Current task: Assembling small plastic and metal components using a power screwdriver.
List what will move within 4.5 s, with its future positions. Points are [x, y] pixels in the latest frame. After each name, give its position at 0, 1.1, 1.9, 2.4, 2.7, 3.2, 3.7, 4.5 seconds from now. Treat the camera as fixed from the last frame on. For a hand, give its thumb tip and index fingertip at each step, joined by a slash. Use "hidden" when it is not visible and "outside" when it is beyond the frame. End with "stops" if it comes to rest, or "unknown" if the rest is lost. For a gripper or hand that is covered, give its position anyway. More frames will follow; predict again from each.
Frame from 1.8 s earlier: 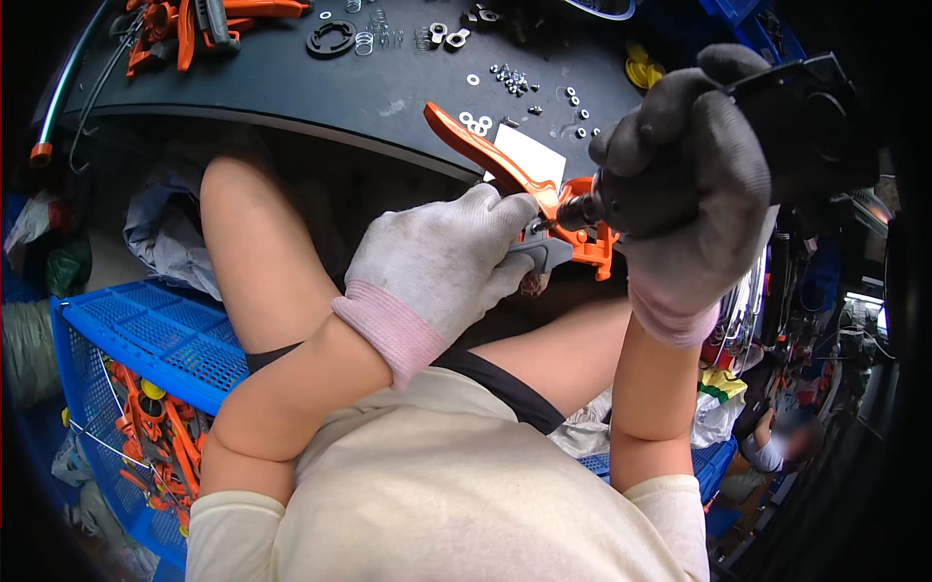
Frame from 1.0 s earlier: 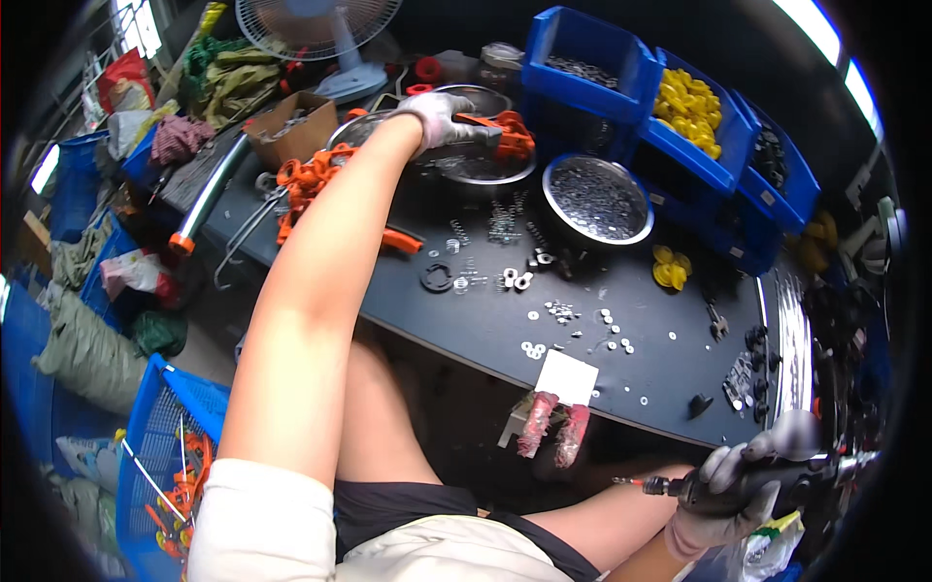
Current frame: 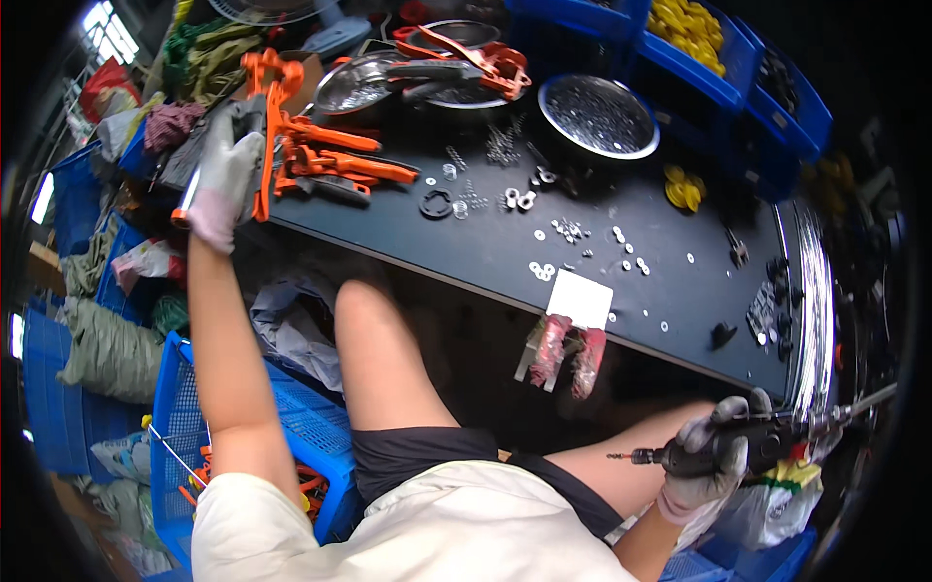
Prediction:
black pneumatic screwdriver: [728, 448] [772, 454] [757, 426] [746, 382] [693, 343] [638, 261] [810, 392] [732, 427]
orange and grey caulking gun handle: [265, 116] [598, 335] [598, 335] [598, 338] [598, 336] [599, 333] [509, 110] [480, 61]
left hand: [267, 129]/[277, 102] [583, 235]/[583, 233] [588, 365]/[575, 352] [570, 363]/[576, 329] [557, 358]/[567, 320] [566, 357]/[565, 317] [520, 141]/[493, 109] [338, 156]/[338, 129]
right hand: [741, 443]/[758, 387] [812, 467]/[823, 409] [803, 443]/[814, 401] [799, 397]/[800, 337] [756, 321]/[739, 240] [615, 224]/[609, 186] [855, 410]/[867, 322] [757, 418]/[769, 368]

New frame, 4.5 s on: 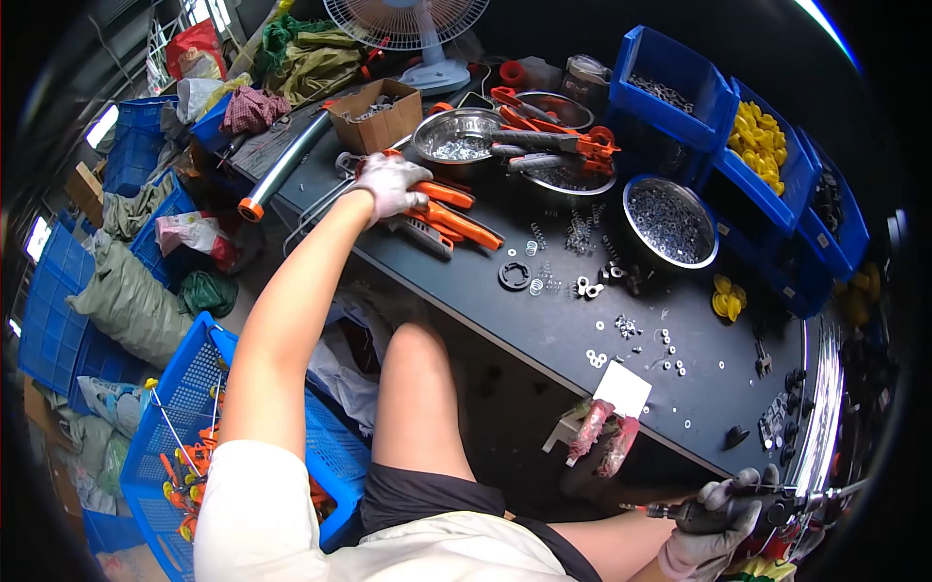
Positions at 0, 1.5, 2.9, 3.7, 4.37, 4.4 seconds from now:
black pneumatic screwdriver: [728, 514] [690, 539] [690, 528] [750, 530] stops
left hand: [418, 200]/[423, 173] [410, 178]/[428, 170] [574, 357]/[589, 347] [647, 337]/[662, 335] [628, 469]/[609, 466] [629, 469]/[609, 465]
right hand: [752, 507]/[770, 464] [706, 531]/[726, 494] [709, 522]/[711, 486] [775, 537]/[794, 490] [787, 529]/[793, 511] [787, 529]/[793, 512]

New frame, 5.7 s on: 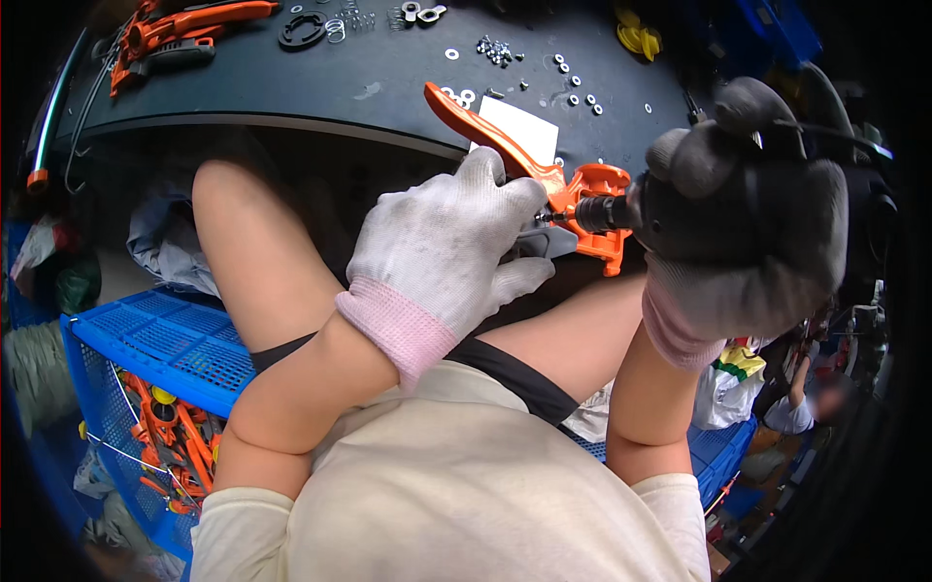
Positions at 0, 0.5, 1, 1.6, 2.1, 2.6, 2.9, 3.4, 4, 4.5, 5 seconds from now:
black pneumatic screwdriver: [728, 211] [724, 122] [714, 145] [771, 395] [712, 363] [693, 352] [569, 281] [607, 311] [619, 364] [699, 363] [786, 373]
orange and grey caulking gun handle: [561, 218] [562, 218] [560, 214] outside outside outside outside outside outside hidden hidden
orange and grey caulking gun handle: [167, 29] [167, 29] [167, 29] [167, 29] [167, 29] hidden [539, 89] [576, 188] [564, 209] stops
left hand: [525, 266]/[525, 202] [533, 264]/[527, 202] [530, 260]/[524, 193] outside [176, 8]/[171, 1] unknown
right hand: [803, 177]/[757, 58] [774, 85]/[671, 13] [711, 88]/[691, 17] [803, 415]/[834, 351] [751, 385]/[775, 349] [726, 339]/[727, 266] [577, 323]/[488, 210] [594, 318]/[567, 244] [634, 368]/[596, 307] [739, 374]/[731, 300] [832, 413]/[828, 377]

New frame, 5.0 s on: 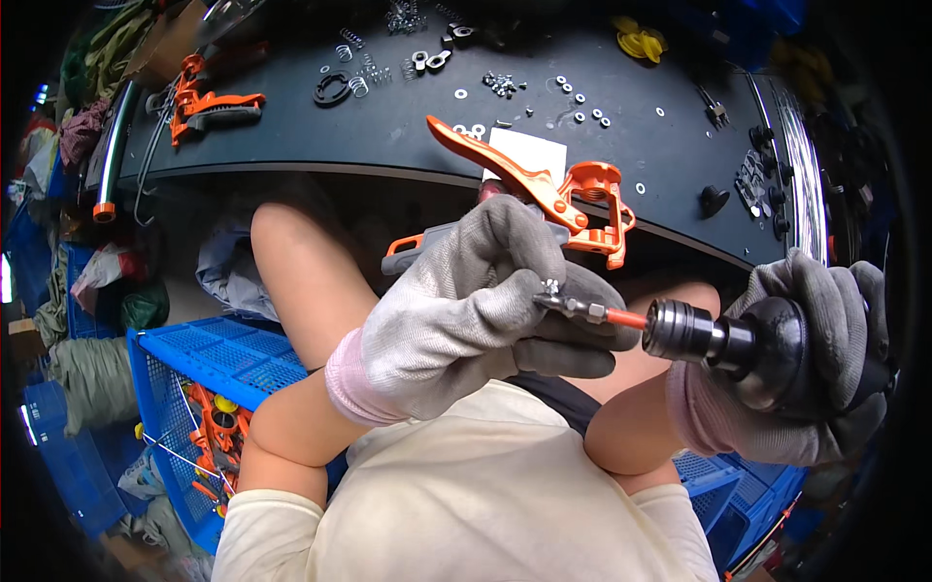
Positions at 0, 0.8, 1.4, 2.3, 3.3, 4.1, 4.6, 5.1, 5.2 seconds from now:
black pneumatic screwdriver: [808, 361] [793, 342] [699, 185] [801, 228] [766, 216] [606, 82] [593, 71] [818, 368] [791, 359]
orange and grey caulking gun handle: [561, 215] [561, 215] [559, 219] [547, 205] [554, 219] [556, 215] [553, 206] outside outside
left hand: [556, 279]/[532, 264] [511, 287]/[491, 254] [523, 261]/[511, 206] [550, 228]/[539, 206] [540, 260]/[524, 204] [542, 266]/[518, 207] [538, 250]/[506, 204] outside outside
right hand: [865, 402]/[858, 358] [849, 372]/[842, 297] [817, 179]/[741, 31] [782, 160]/[812, 142] [849, 231]/[831, 141] outside [563, 7]/outside [859, 399]/[890, 314] [823, 376]/[850, 300]

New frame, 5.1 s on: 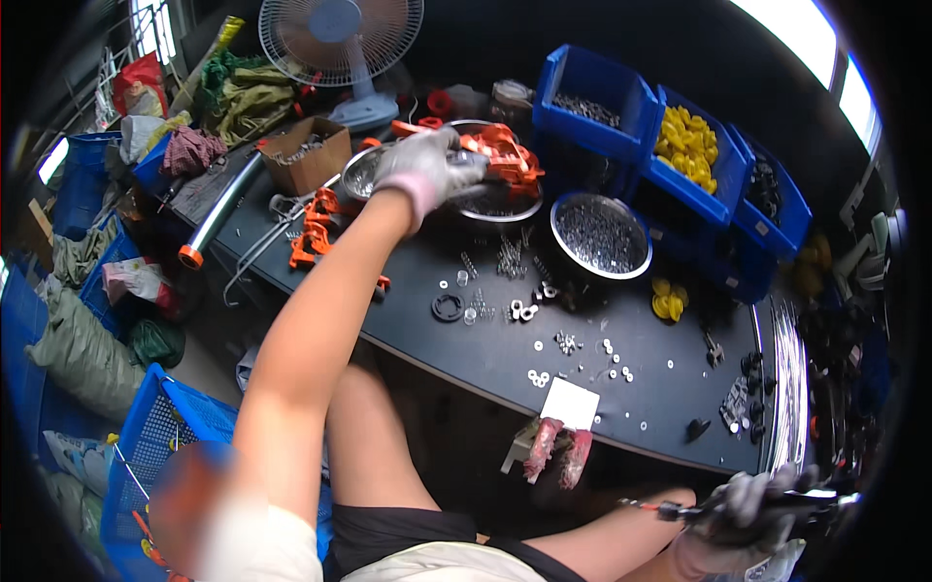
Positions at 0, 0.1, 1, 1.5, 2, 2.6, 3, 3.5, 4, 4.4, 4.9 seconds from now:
black pneumatic screwdriver: [750, 512] [730, 513] [682, 522] [686, 521] [685, 550] [712, 535] [739, 505] [710, 517] [704, 516] [731, 501] [726, 458]
orange and grey caulking gun handle: [481, 157] [472, 130] [468, 135] [468, 135] [468, 135] hidden hidden hidden hidden hidden hidden
orange and grey caulking gun handle: [317, 250] [318, 250] [321, 246] [578, 422] [584, 444] stops
left hand: [487, 171]/[458, 154] [478, 139]/[453, 127] [301, 230]/[304, 220] [626, 416]/[631, 404] [562, 339]/[557, 321] [547, 324]/[542, 317] [568, 474]/[579, 459] [552, 472]/[565, 462] [570, 494]/[562, 471] [531, 453]/[534, 426] [531, 450]/[540, 429]
right hand: [786, 519]/[812, 461] [756, 516]/[778, 466] [690, 519]/[709, 483] [694, 519]/[704, 478] [702, 544]/[712, 513] [741, 536]/[757, 483] [781, 499]/[787, 476] [750, 521]/[765, 488] [747, 524]/[761, 485] [762, 517]/[777, 470] [760, 461]/[755, 402]

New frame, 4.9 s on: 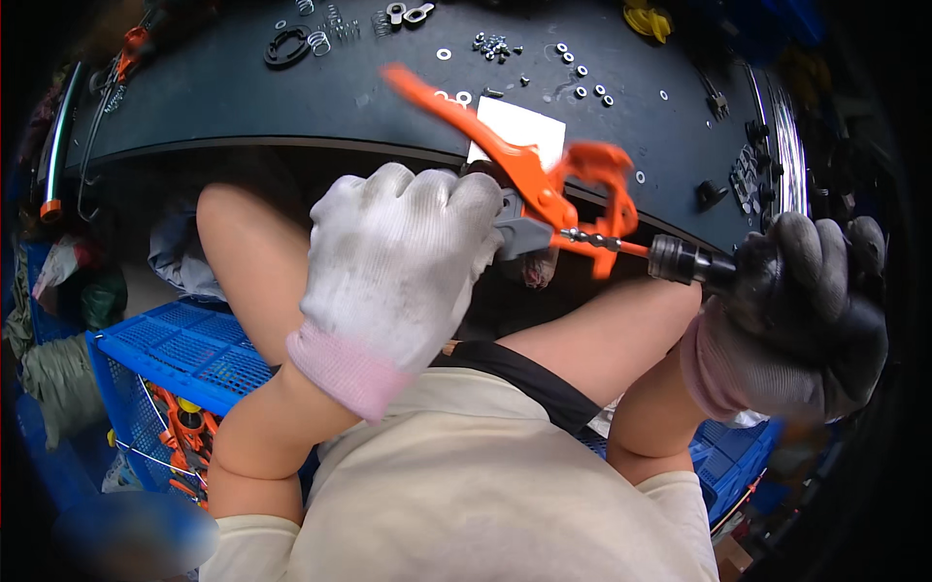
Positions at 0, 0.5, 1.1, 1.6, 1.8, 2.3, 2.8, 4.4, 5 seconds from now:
black pneumatic screwdriver: [801, 298] [754, 241] [713, 192] [730, 153] [738, 154] [735, 146] [733, 142] hidden [845, 352]
orange and grey caulking gun handle: [550, 215] [548, 235] [548, 230] [548, 228] [548, 226] [546, 227] [544, 228] [545, 209] [554, 222]
left hand: [468, 242]/[475, 203] [495, 279]/[490, 223] [519, 271]/[500, 211] [523, 264]/[498, 214] [520, 268]/[501, 199] [512, 268]/[497, 197] [514, 268]/[499, 197] [700, 422]/[762, 363] [491, 284]/[452, 228]
right hand: [849, 337]/[846, 222] [855, 324]/[822, 175] [803, 90]/outside [760, 42]/outside [734, 45]/outside [756, 55]/outside [707, 50]/outside [630, 305]/[674, 273] unknown

